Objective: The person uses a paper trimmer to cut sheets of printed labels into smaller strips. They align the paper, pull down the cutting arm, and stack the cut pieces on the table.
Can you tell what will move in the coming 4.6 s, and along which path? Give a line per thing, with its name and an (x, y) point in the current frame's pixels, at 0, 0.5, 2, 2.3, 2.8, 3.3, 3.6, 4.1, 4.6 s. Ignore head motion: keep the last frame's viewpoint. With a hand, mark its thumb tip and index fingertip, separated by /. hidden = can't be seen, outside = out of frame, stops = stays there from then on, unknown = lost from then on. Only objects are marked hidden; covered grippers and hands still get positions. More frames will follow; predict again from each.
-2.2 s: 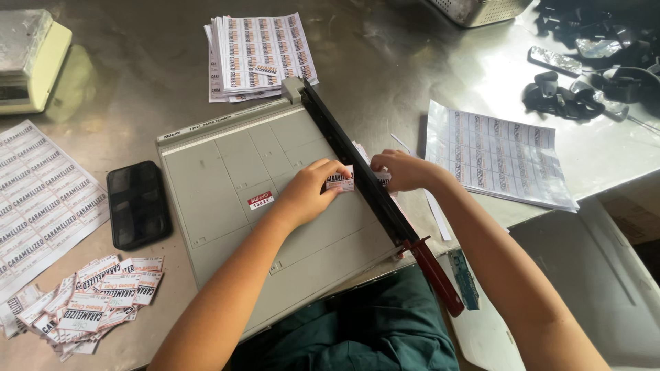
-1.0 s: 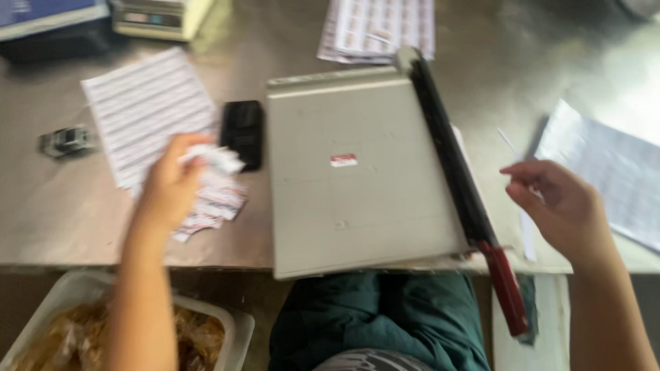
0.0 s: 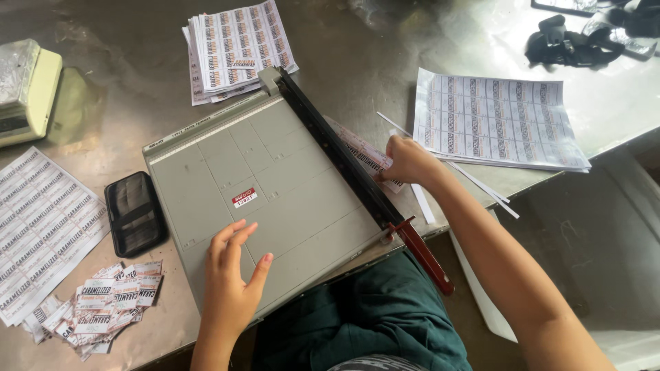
black trimmer cutting arm with red handle: (363, 181) (363, 181) (372, 177) (360, 180) (354, 174) (351, 173) (353, 174) stops
stack of printed label strips: (365, 155) (331, 151) (240, 217) stops
printed label strip: hidden hidden (291, 207) (347, 215) (350, 208) (353, 209) (353, 209) (355, 208) (351, 211)
left hand: (268, 257)/(254, 230) (311, 260)/(296, 222) (283, 216)/(272, 207) (344, 211)/(334, 202) (347, 202)/(343, 197) (348, 205)/(342, 198) stops
right hand: (378, 182)/(392, 156) (358, 224)/(354, 195) (424, 276)/(432, 213) (399, 257)/(401, 199) (406, 255)/(398, 210) stops

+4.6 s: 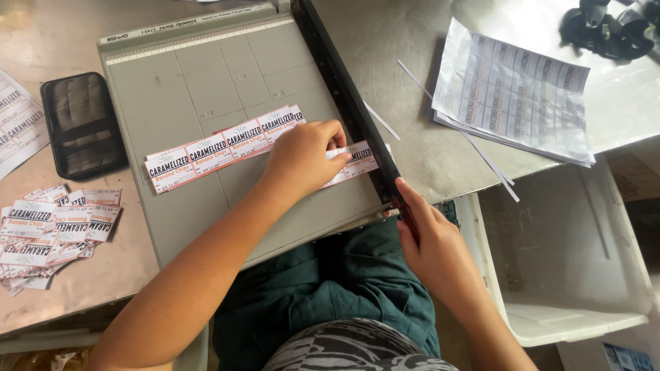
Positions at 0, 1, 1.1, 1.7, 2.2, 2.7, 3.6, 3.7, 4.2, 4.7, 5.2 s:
black trimmer cutting arm with red handle: (363, 126) (364, 117) (362, 119) (360, 123) (363, 114) (357, 115) (360, 121) (360, 120) (359, 120) (373, 136) (373, 136)
printed label strip: (342, 165) (356, 156) (355, 157) (352, 160) (356, 157) (367, 157) (366, 155) (367, 154) (358, 156) (360, 156) (352, 197)
few cut labels: hidden hidden hidden (386, 141) (386, 141) (386, 141) (386, 141) (386, 141) (386, 141) (412, 154) (434, 205)
left hand: (345, 159)/(337, 148) (363, 167)/(357, 147) (364, 166)/(359, 147) (363, 166)/(362, 147) (357, 164)/(354, 146) (367, 169)/(362, 149) (367, 168)/(362, 148) (367, 168)/(362, 148) (367, 166)/(362, 149) (364, 170)/(358, 149) (341, 244)/(344, 190)
right hand: (399, 224)/(400, 177) (407, 220)/(410, 173) (406, 221)/(408, 174) (403, 223)/(405, 179) (413, 217)/(415, 172) (407, 219)/(410, 174) (404, 219)/(406, 176) (404, 218)/(406, 175) (399, 218)/(403, 180) (399, 170)/(390, 147) (423, 221)/(413, 195)

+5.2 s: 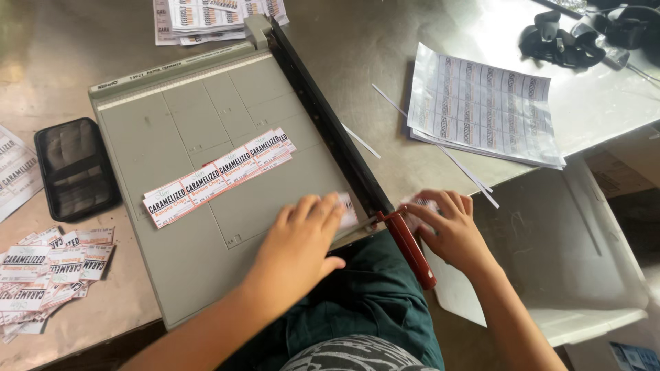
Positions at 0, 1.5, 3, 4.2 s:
black trimmer cutting arm with red handle: (352, 157) (360, 155) (348, 137) (349, 132)
stack of printed label strips: (219, 177) (219, 177) (211, 150) (204, 133)
printed label strip: (344, 211) outside hidden hidden
few cut labels: (421, 213) outside hidden hidden
left hand: (338, 258)/(336, 205) outside (219, 167)/(196, 139) (209, 139)/(186, 94)
right hand: (419, 228)/(406, 204) (404, 242)/(403, 223) (400, 242)/(392, 195) (403, 249)/(393, 202)

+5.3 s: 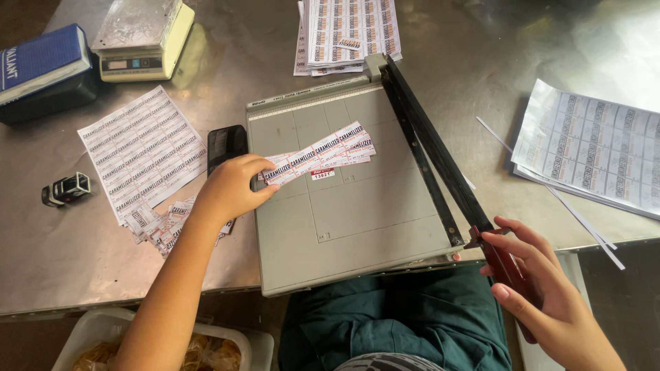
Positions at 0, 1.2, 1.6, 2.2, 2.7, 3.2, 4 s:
black trimmer cutting arm with red handle: (445, 169) (442, 169) (441, 170) (430, 165) stops
printed label strip: hidden (385, 242) (408, 234) (403, 190) (409, 191) stops
left hand: (277, 189)/(273, 167) (338, 237)/(343, 216) (385, 206)/(395, 196) (407, 180)/(399, 180) (411, 180)/(403, 180) stops
right hand: (493, 285)/(486, 242) (488, 288)/(483, 237) (473, 279)/(486, 215) (462, 256)/(473, 201) (463, 255)/(468, 206) (464, 257)/(468, 208) (467, 262)/(469, 214)

